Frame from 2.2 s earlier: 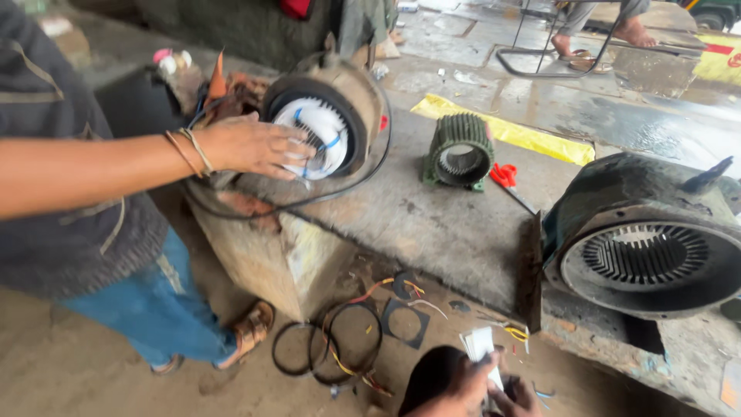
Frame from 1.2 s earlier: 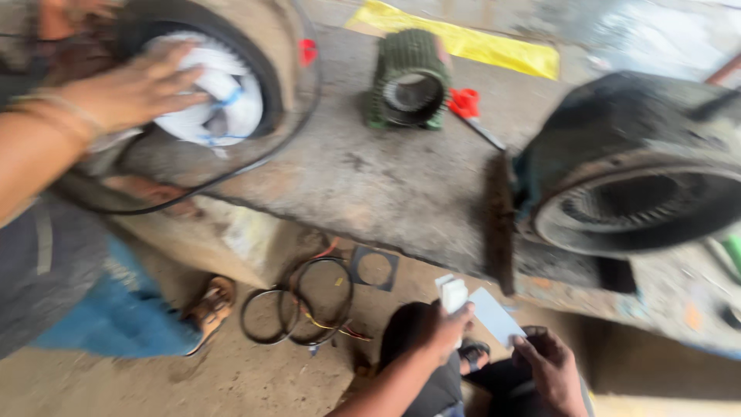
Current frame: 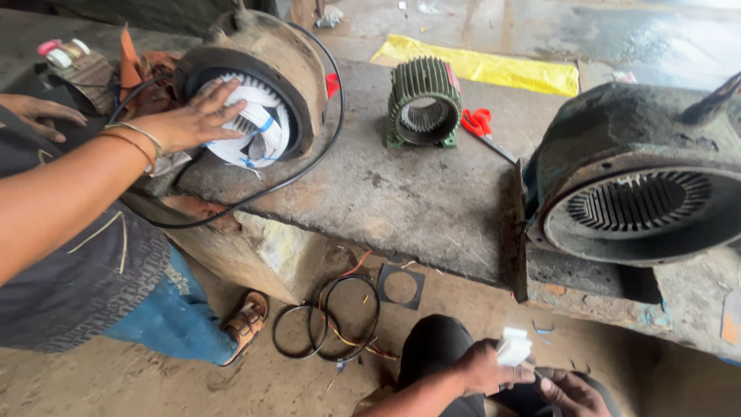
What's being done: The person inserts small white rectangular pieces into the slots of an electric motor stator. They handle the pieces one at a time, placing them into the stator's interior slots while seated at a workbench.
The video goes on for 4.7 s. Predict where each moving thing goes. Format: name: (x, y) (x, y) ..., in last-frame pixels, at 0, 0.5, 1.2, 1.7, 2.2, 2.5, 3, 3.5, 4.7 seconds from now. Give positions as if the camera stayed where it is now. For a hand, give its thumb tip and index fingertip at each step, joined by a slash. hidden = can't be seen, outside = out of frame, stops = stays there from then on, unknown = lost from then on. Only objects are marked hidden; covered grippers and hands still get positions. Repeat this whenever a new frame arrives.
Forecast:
stack of white insulation papers: (513, 347) (507, 343) (482, 342) (495, 329) (501, 330) (497, 327) (477, 330) (480, 331) (490, 337)
white insulation paper piece: (527, 382) (524, 370) (525, 374) (534, 353) (539, 355) (595, 312) (636, 252) (645, 252) (648, 237)
left hand: (530, 377)/(529, 364) (519, 362)/(519, 351) (506, 365)/(508, 364) (515, 349)/(520, 341) (524, 347)/(529, 338) (514, 342)/(518, 331) (498, 345)/(502, 347) (501, 348)/(504, 343) (510, 355)/(509, 349)
right hand: (538, 373)/(529, 363) (525, 364)/(527, 349) outside/(518, 374) (538, 390)/(526, 353) (544, 390)/(533, 356) (604, 351)/(594, 319) (635, 282)/(635, 248) (639, 281)/(640, 246) (630, 248)/(638, 224)

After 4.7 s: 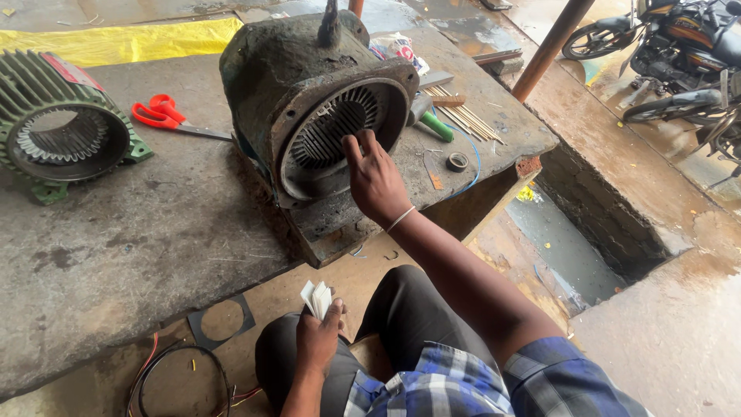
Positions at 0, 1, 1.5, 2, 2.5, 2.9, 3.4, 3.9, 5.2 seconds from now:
stack of white insulation papers: (317, 299) (320, 304) (323, 306) (318, 319) (327, 317) (320, 314) (312, 308) (321, 314) (313, 300)
white insulation paper piece: (360, 146) (356, 154) (344, 141) (343, 140) (342, 142) (348, 146) stops
white insulation paper piece: hidden hidden hidden hidden hidden hidden (364, 311) (366, 314) (371, 155)
left hand: (339, 300)/(336, 294) (342, 306)/(339, 300) (344, 309)/(341, 304) (331, 310)/(327, 296) (336, 309)/(335, 299) (338, 306)/(337, 305) (345, 308)/(341, 304) (347, 318)/(343, 311) (337, 297)/(337, 292)
right hand: (355, 162)/(348, 141) (355, 168)/(358, 166) (359, 159)/(353, 147) (358, 161)/(354, 146) (356, 160)/(353, 146) (372, 181)/(377, 168) (368, 292)/(371, 302) (371, 328)/(362, 293) (367, 153)/(368, 149)

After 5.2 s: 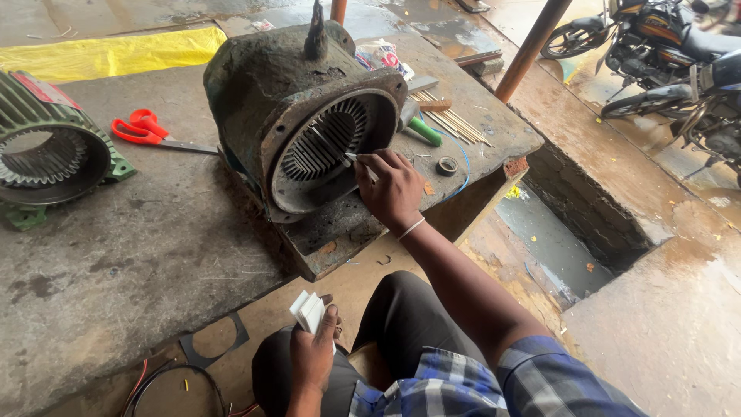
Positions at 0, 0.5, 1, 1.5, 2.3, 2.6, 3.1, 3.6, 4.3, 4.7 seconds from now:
stack of white insulation papers: (309, 313) (313, 311) (320, 312) (321, 313) (316, 329) (324, 329) (323, 325) (307, 325) (317, 323) (320, 324)
white insulation paper piece: (361, 163) (351, 159) (350, 159) (347, 157) (343, 150) (344, 152) (348, 155) stops
left hand: (334, 308)/(333, 303) (338, 309)/(337, 302) (345, 310)/(344, 305) (346, 314)/(345, 308) (329, 324)/(325, 305) (335, 323)/(335, 307) (342, 319)/(337, 313) (329, 315)/(336, 321) (340, 326)/(340, 327) (347, 328)/(341, 312)
right hand: (357, 163)/(359, 159) (352, 169)/(349, 152) (352, 171)/(358, 173) (352, 170)/(354, 166) (348, 168)/(358, 150) (349, 166)/(360, 150) (354, 173)/(364, 160) (368, 313)/(360, 309) (366, 340)/(354, 301) (364, 327)/(361, 301)

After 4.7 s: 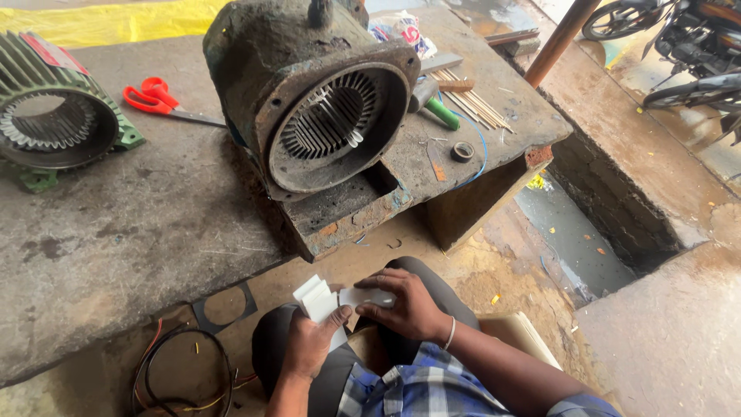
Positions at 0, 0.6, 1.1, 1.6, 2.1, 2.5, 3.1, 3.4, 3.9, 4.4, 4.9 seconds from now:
stack of white insulation papers: (318, 305) (310, 296) (315, 297) (317, 296) (321, 297) (319, 297) (324, 297) (317, 301) (320, 307) (324, 308) (308, 292)
white insulation paper piece: (367, 298) (371, 142) (368, 133) (366, 136) (367, 141) (360, 134) (362, 135) (360, 133) (356, 128) (355, 120) (361, 129)
left hand: (345, 311)/(341, 295) (332, 288)/(333, 281) (336, 291)/(338, 284) (339, 292)/(341, 285) (342, 294)/(344, 287) (341, 294)/(343, 288) (344, 296)/(347, 289) (335, 298)/(338, 290) (332, 303)/(331, 287) (339, 306)/(343, 300) (363, 285)/(356, 276)
right hand: (360, 312)/(360, 286) (370, 144)/(373, 135) (368, 152)/(368, 128) (371, 154)/(380, 151) (368, 156)/(374, 150) (364, 153)/(365, 147) (363, 147)/(361, 123) (358, 144)/(367, 126) (358, 136)/(372, 126) (359, 139)/(362, 121) (358, 235)/(361, 219)

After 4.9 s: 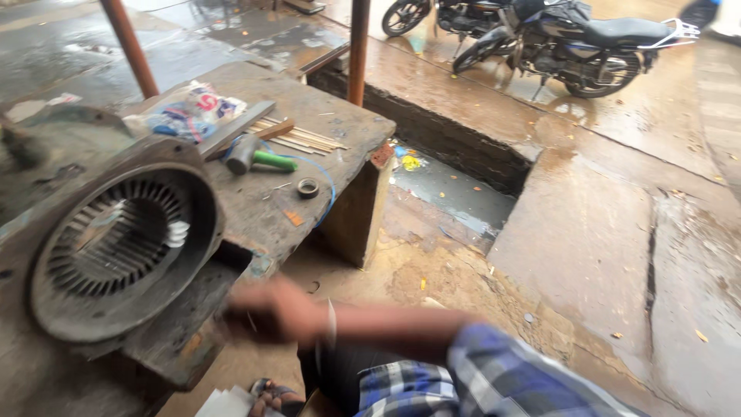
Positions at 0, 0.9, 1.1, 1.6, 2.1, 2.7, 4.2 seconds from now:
stack of white insulation papers: (226, 404) (242, 416) (248, 407) outside (238, 412) outside outside
white insulation paper piece: hidden (304, 366) (314, 393) (280, 376) (281, 371) (262, 395) (174, 247)
left hand: (282, 358)/(272, 352) (272, 396)/(267, 390) (277, 399)/(270, 389) (259, 398)/(258, 394) (267, 398)/(262, 384) (243, 406)/(245, 392) (243, 395)/(251, 383)
right hand: (230, 328)/(225, 311) (290, 353)/(295, 352) (298, 386)/(289, 377) (294, 393)/(258, 349) (284, 390)/(270, 365) (290, 416)/outside (209, 268)/(172, 248)

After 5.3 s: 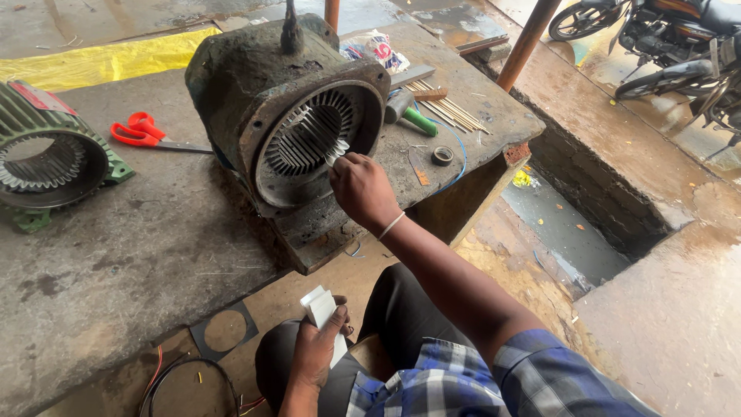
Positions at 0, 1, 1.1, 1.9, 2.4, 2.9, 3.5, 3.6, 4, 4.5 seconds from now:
white insulation paper piece: hidden hidden hidden hidden hidden hidden (344, 314) (345, 314) (360, 303) (361, 305)
left hand: (344, 307)/(347, 304) (347, 309)/(350, 307) (347, 309)/(350, 308) (335, 317)/(327, 296) (337, 311)/(333, 296) (339, 310)/(334, 302) (343, 315)/(341, 302) (345, 313)/(345, 305) (337, 312)/(335, 313) (343, 316)/(339, 300)
right hand: (329, 171)/(340, 176) (341, 174)/(354, 152) (340, 178)/(354, 153) (336, 164)/(357, 150) (341, 162)/(357, 149) (358, 261)/(363, 248) (356, 321)/(357, 308) (358, 316)/(359, 312) (370, 317)/(362, 282) (359, 322)/(353, 294)

